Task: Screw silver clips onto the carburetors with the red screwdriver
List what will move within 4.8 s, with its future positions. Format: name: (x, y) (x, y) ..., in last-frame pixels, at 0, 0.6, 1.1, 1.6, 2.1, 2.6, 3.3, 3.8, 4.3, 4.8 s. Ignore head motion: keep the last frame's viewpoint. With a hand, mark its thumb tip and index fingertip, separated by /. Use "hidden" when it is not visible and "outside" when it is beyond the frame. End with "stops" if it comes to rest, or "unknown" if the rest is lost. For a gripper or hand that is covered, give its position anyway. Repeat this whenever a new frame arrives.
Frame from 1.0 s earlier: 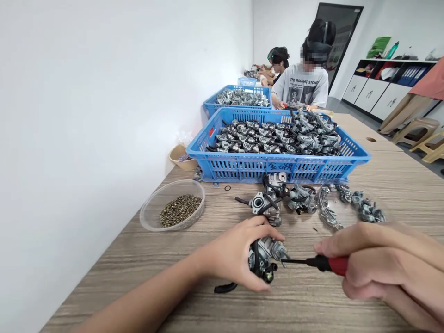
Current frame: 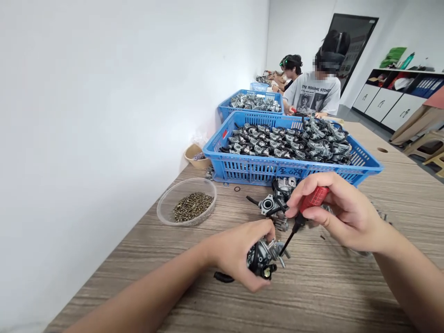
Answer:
red-handled screwdriver: (303, 215) (309, 219) (306, 221) (302, 225) (302, 227) (311, 235) (321, 236) (318, 234) (317, 228) (323, 234)
carburetor with black hose and silver clip: (263, 258) (260, 253) (260, 244) (264, 242) (264, 242) (268, 246) (270, 249) (269, 248) stops
left hand: (266, 288)/(269, 244) (265, 274)/(268, 258) (260, 252)/(273, 246) (271, 256)/(276, 237) (270, 254)/(270, 243) (276, 256)/(275, 254) (279, 256)/(278, 256) (279, 256)/(282, 251) stops
right hand: (304, 215)/(302, 202) (306, 217)/(311, 207) (306, 216)/(315, 215) (318, 236)/(303, 229) (293, 225)/(301, 225) (314, 238)/(311, 242) (319, 237)/(321, 235) (328, 238)/(325, 231) (302, 229)/(320, 220) (327, 244)/(334, 246)

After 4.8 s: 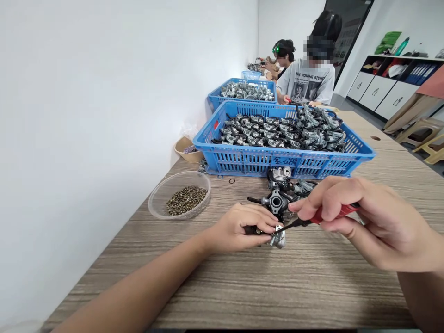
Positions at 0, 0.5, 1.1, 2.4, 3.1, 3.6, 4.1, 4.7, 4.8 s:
red-handled screwdriver: (316, 217) (312, 215) (310, 222) (320, 227) (307, 206) (317, 208) (310, 208) (312, 209) (316, 214)
right hand: (320, 226)/(327, 228) (302, 198)/(325, 217) (311, 236)/(314, 235) (328, 225)/(327, 237) (303, 196)/(307, 196) (325, 209)/(330, 209) (310, 220)/(318, 201) (316, 217)/(316, 207) (328, 225)/(327, 221)

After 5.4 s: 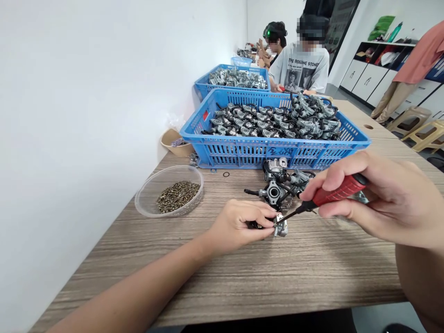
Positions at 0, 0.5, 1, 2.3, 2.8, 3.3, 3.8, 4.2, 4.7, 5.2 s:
red-handled screwdriver: (316, 200) (311, 192) (311, 188) (320, 201) (310, 202) (312, 202) (310, 191) (312, 198) (307, 197) (315, 211)
left hand: (275, 231)/(273, 231) (276, 231)/(275, 227) (275, 231)/(276, 227) (277, 232)/(278, 228) (276, 229)/(277, 227) (277, 234)/(274, 233) (278, 232)/(276, 233) (278, 232)/(277, 233) (274, 237)/(277, 219) (274, 238)/(278, 224)
right hand: (315, 216)/(323, 193) (308, 197)/(316, 180) (311, 167)/(318, 170) (341, 200)/(318, 198) (311, 210)/(316, 194) (317, 210)/(322, 209) (314, 194)/(318, 191) (312, 203)/(313, 190) (324, 193)/(304, 185) (333, 213)/(321, 226)

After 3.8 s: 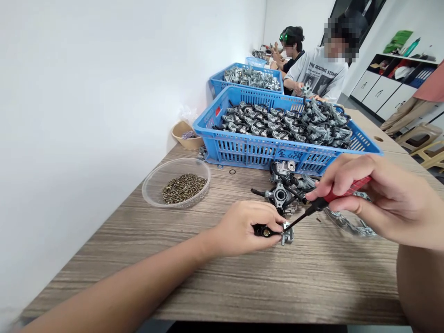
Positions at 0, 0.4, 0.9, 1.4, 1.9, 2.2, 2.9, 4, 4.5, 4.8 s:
red-handled screwdriver: (326, 199) (328, 207) (324, 205) (336, 221) (320, 194) (325, 202) (356, 240) (338, 231) (336, 199) (335, 211)
left hand: (283, 237)/(281, 238) (283, 237)/(282, 238) (277, 242)/(282, 223) (278, 243)/(283, 229) (282, 240)/(283, 230) (279, 237)/(283, 226) (280, 238)/(283, 238) (285, 242)/(286, 239) (282, 243)/(283, 242) (284, 243)/(281, 246)
right hand: (329, 202)/(337, 200) (329, 212)/(330, 199) (342, 203)/(322, 192) (354, 225)/(344, 237) (322, 198)/(327, 184) (322, 195)/(332, 187) (374, 235)/(381, 232) (347, 238)/(347, 229) (328, 180)/(348, 185) (318, 221)/(349, 226)

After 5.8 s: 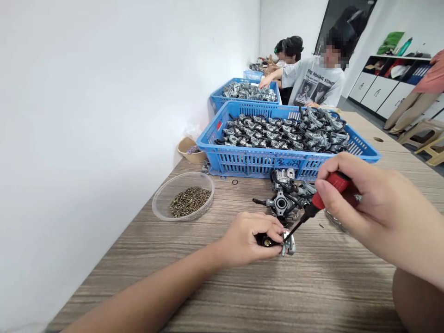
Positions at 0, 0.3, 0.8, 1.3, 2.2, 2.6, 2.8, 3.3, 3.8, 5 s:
red-handled screwdriver: (316, 203) (318, 212) (317, 216) (320, 223) (334, 217) (319, 220) (321, 233) (323, 220) (325, 240) (320, 216)
right hand: (315, 188)/(328, 197) (312, 197)/(325, 199) (318, 218)/(336, 221) (330, 231)/(326, 222) (294, 234)/(346, 227) (297, 240)/(326, 214) (314, 269)/(334, 222) (294, 226)/(303, 205) (329, 255)/(342, 257) (307, 229)/(317, 215)

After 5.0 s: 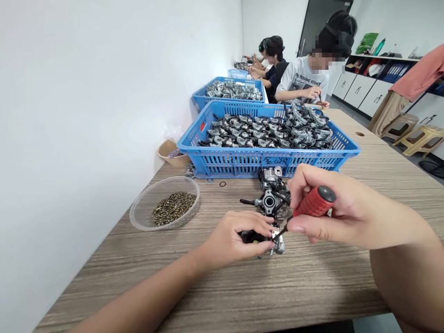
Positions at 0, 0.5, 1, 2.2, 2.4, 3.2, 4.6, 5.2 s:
red-handled screwdriver: (302, 213) (301, 203) (327, 209) (284, 249) (284, 250) (288, 239) (320, 252) (324, 237)
left hand: (273, 246)/(273, 241) (271, 245)/(269, 239) (274, 242)/(271, 240) (265, 236)/(268, 249) (261, 237)/(265, 246) (273, 242)/(274, 237) (239, 203)/(242, 208) (216, 212)/(215, 217)
right hand: (290, 227)/(299, 212) (277, 211)/(281, 161) (310, 212)/(303, 172) (270, 251)/(275, 242) (270, 249)/(276, 244) (272, 247)/(276, 236) (295, 238)/(296, 225) (311, 223)/(309, 218)

